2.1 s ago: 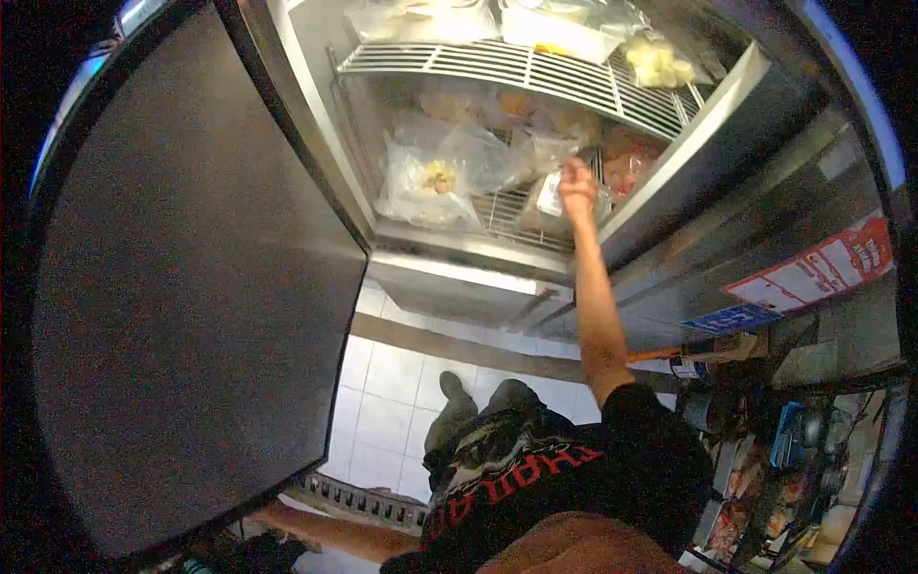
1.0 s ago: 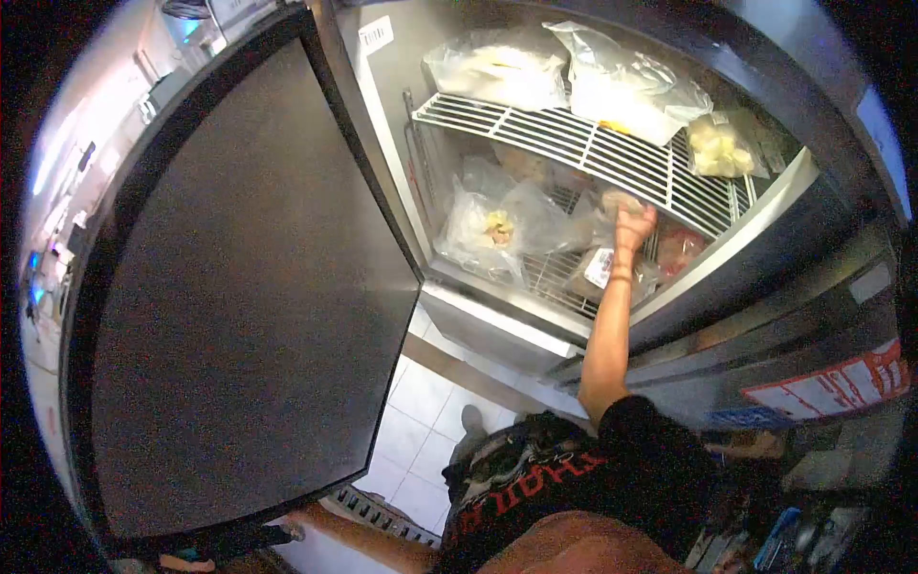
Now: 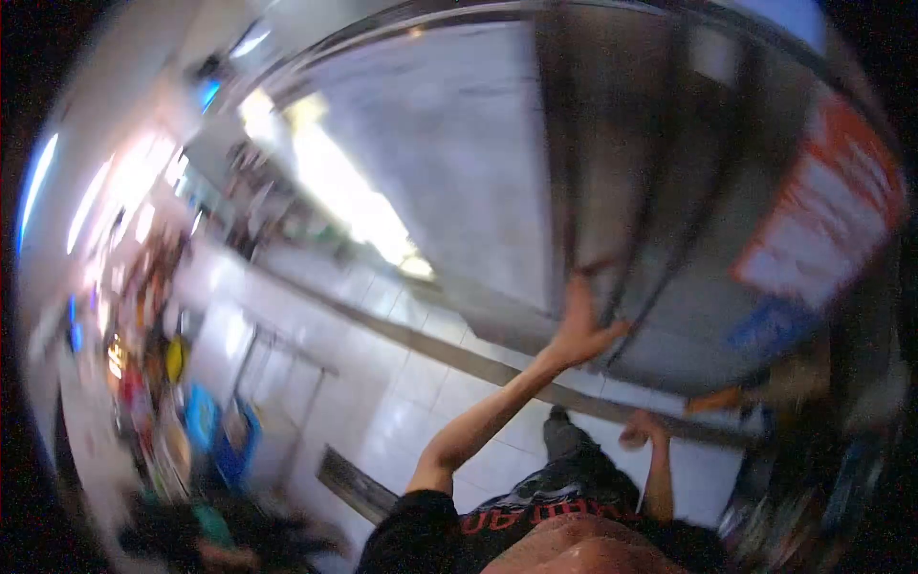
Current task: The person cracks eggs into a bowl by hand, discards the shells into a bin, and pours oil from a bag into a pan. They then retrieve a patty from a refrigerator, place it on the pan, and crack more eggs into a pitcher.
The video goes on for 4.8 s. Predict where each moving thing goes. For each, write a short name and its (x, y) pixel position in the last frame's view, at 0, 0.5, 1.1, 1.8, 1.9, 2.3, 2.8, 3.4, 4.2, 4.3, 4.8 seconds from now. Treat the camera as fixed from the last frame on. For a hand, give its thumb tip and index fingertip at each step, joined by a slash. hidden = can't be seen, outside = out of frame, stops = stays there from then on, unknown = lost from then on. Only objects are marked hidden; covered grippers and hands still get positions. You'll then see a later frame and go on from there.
steel refrigerator door: (466, 172) (385, 251) stops
round pale patty: (633, 435) (458, 351) (338, 282) (263, 246) (256, 243) (197, 272) (167, 336) (144, 403) (143, 490) stops
left hand: (620, 328)/(584, 276) (353, 335)/(382, 339) (221, 254)/(236, 256) (187, 224)/(195, 226) (184, 230)/(191, 231) (160, 258)/(166, 257) (138, 302)/(143, 302) (119, 368)/(122, 368) (120, 419)/(124, 421) stops
right hand: (625, 420)/(626, 427) (493, 367)/(497, 362) (333, 287)/(337, 283) (267, 245)/(270, 243) (253, 246)/(256, 244) (195, 272)/(196, 273) (168, 337)/(168, 340) (145, 404)/(147, 407) (145, 497)/(146, 500) stops

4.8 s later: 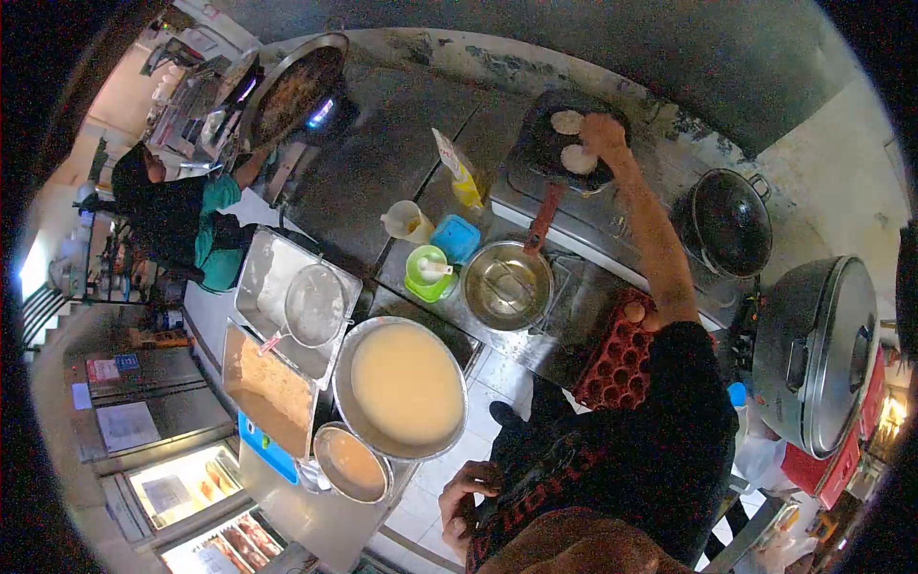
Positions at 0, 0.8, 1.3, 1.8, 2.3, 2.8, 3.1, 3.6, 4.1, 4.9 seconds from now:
brown egg: (706, 355) (706, 355) (706, 355) (706, 355) (706, 355) (709, 357) (750, 434) (765, 476) (789, 503) hidden
brown egg: (694, 348) (694, 348) (694, 348) (694, 348) (694, 348) (694, 348) (694, 348) (700, 353) (765, 498) (767, 479)
left hand: (463, 515)/(492, 489) (485, 510)/(500, 486) (538, 474)/(543, 472) (617, 495)/(620, 492) (673, 456)/(679, 446) (642, 432)/(644, 421) (698, 373)/(716, 360) (688, 361)/(709, 349) (763, 503)/(776, 488) (682, 365)/(693, 344)
right hand: (584, 138)/(588, 129) (569, 161)/(570, 146) (590, 475)/(596, 467) (663, 522)/(673, 516) (744, 465)/(752, 454) (703, 355)/(702, 342) (745, 432)/(744, 415) (762, 474)/(767, 470) (768, 512)/(770, 495) (764, 480)/(769, 475)

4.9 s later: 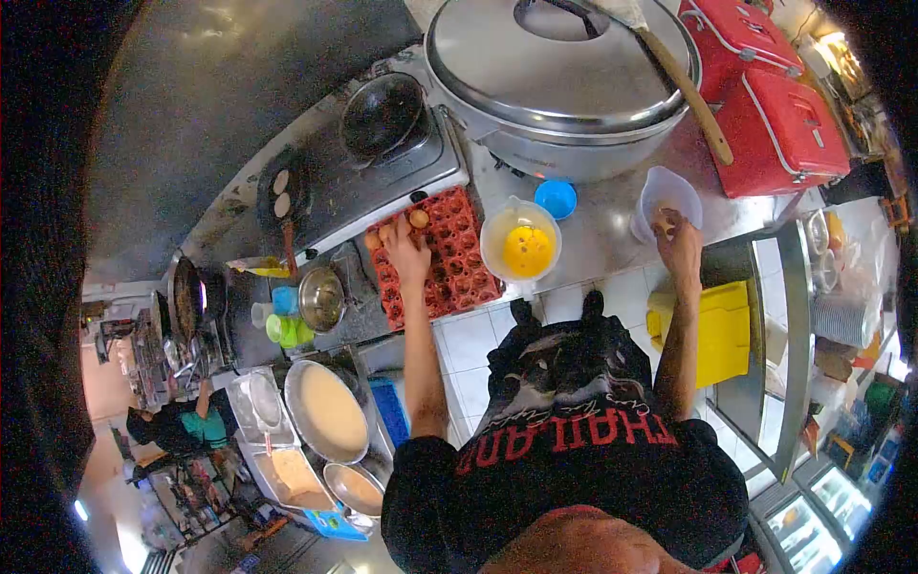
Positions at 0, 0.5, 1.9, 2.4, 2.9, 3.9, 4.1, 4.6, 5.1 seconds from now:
brown egg: (417, 218) (408, 210) (670, 222) hidden hidden hidden hidden hidden hidden
brown egg: hidden hidden (406, 227) (398, 218) (622, 217) (679, 214) hidden hidden hidden
brown egg: (373, 241) (373, 241) (373, 241) (373, 241) (373, 241) (373, 241) (373, 241) (370, 239) (450, 240)
left hand: (419, 235)/(403, 217) (428, 219)/(413, 205) (411, 230)/(402, 215) (406, 213)/(395, 212) (633, 228)/(623, 202) (686, 227)/(690, 221) (603, 221)/(602, 214) (381, 240)/(377, 230) (466, 252)/(445, 228)
right hand: (660, 225)/(663, 214) (597, 290)/(596, 274) (676, 226)/(683, 217) (700, 249)/(702, 244) (706, 254)/(706, 246) (698, 272)/(697, 264) (679, 267)/(678, 259) (630, 267)/(629, 259) (648, 292)/(644, 282)

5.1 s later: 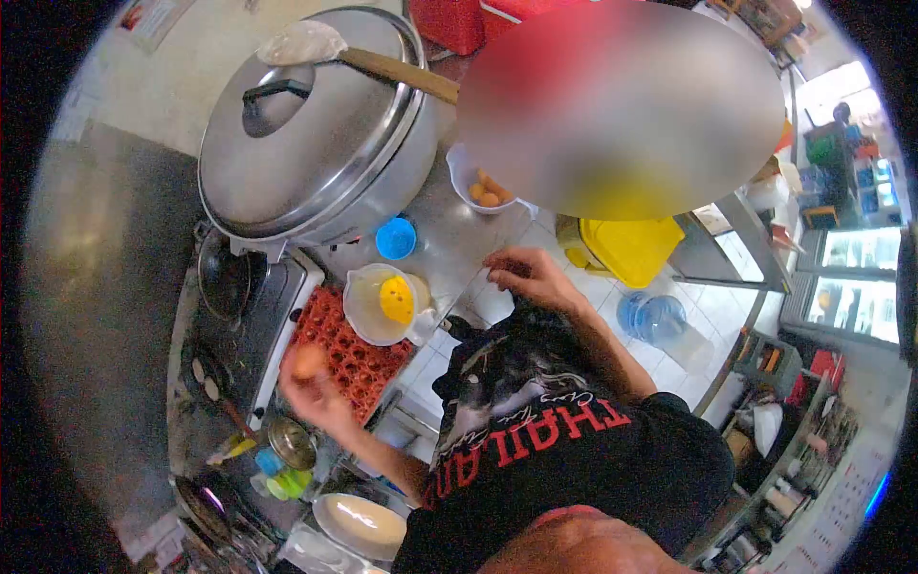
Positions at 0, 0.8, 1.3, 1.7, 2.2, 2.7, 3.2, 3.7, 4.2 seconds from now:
red plastic egg tray: (349, 356) (349, 356) (342, 351) (335, 357) (397, 421) (548, 414) (525, 410) (481, 425) (481, 425)
brown egg: (307, 360) (483, 185) hidden hidden hidden hidden hidden hidden hidden
left hand: (323, 360)/(298, 353) (493, 218)/(481, 200) (347, 415)/(338, 418) (323, 433)/(316, 434) (429, 520)/(421, 520) (590, 475)/(588, 467) (663, 467)/(663, 461) (586, 497)/(585, 491) (541, 474)/(538, 465)
right hand: (496, 274)/(491, 266) (549, 238)/(542, 232) (468, 345)/(457, 338) (463, 393)/(455, 384) (472, 433)/(448, 424) (538, 434)/(535, 430) (525, 426)/(514, 423) (552, 418)/(542, 412) (500, 348)/(491, 344)

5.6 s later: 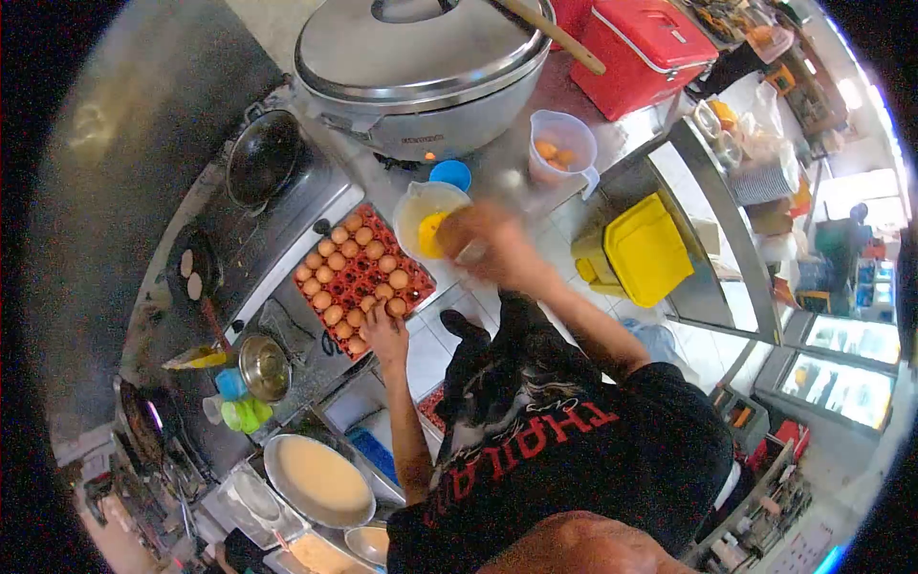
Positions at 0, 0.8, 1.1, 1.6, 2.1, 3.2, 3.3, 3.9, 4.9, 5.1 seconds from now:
small blue cup: (450, 177) (450, 177) (450, 177) (450, 177) (450, 177) (487, 201) (498, 204) stops
brown egg: (379, 314) (377, 317) (364, 338) (361, 336) (498, 202) hidden hidden hidden hidden hidden
brown egg: (396, 306) (396, 306) (396, 306) (375, 297) (567, 148) hidden hidden hidden hidden hidden
brown egg: hidden hidden hidden hidden (368, 331) (368, 331) (365, 332) (354, 336) (583, 150) (575, 144)
left hand: (397, 316)/(382, 301) (398, 310)/(376, 303) (370, 339)/(354, 332) (356, 346)/(355, 329) (509, 211)/(493, 184) (391, 328)/(380, 327) (385, 334)/(369, 332) (376, 335)/(351, 327) (575, 241)/(561, 230) (568, 241)/(556, 232)
right hand: (461, 260)/(457, 243) (464, 227)/(451, 209) (386, 304)/(378, 297) (389, 304)/(383, 287) (565, 153)/(570, 144) (509, 219)/(507, 213) (515, 221)/(512, 209) (529, 268)/(529, 256) (590, 155)/(584, 136) (582, 152)/(575, 135)

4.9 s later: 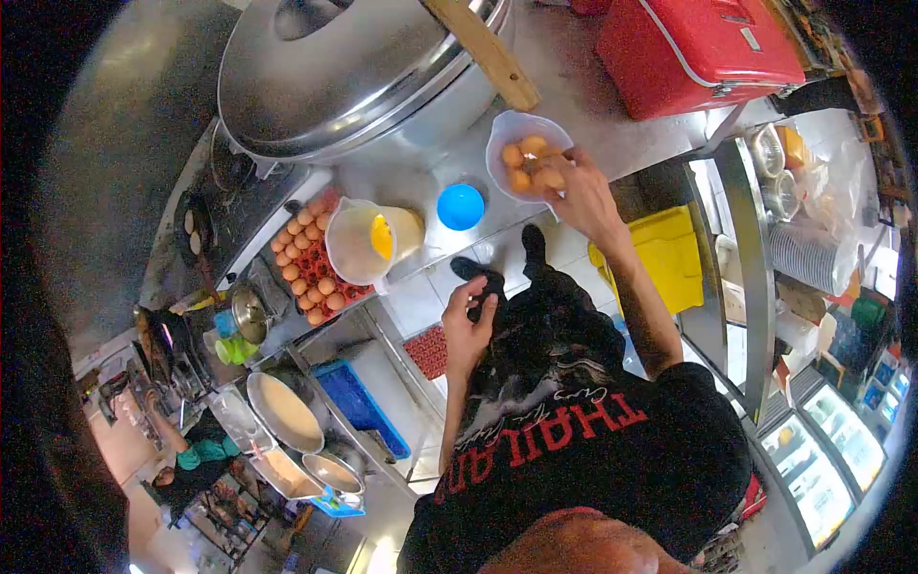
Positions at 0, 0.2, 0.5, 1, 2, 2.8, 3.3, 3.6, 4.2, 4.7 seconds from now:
left hand: (492, 297)/(481, 280) (489, 292)/(480, 277) (476, 291)/(468, 277) (386, 311)/(386, 310) (404, 326)/(403, 322) (411, 338)/(408, 333) (423, 339)/(418, 334) (402, 349)/(387, 345) (328, 297)/(315, 281) (320, 295)/(303, 278)
right hand: (551, 188)/(548, 161) (545, 180)/(541, 155) (547, 175)/(546, 154) (551, 175)/(549, 153) (575, 178)/(577, 153) (555, 173)/(552, 154) (526, 166)/(522, 144) (531, 160)/(532, 134) (336, 298)/(321, 282) (321, 282)/(310, 265)

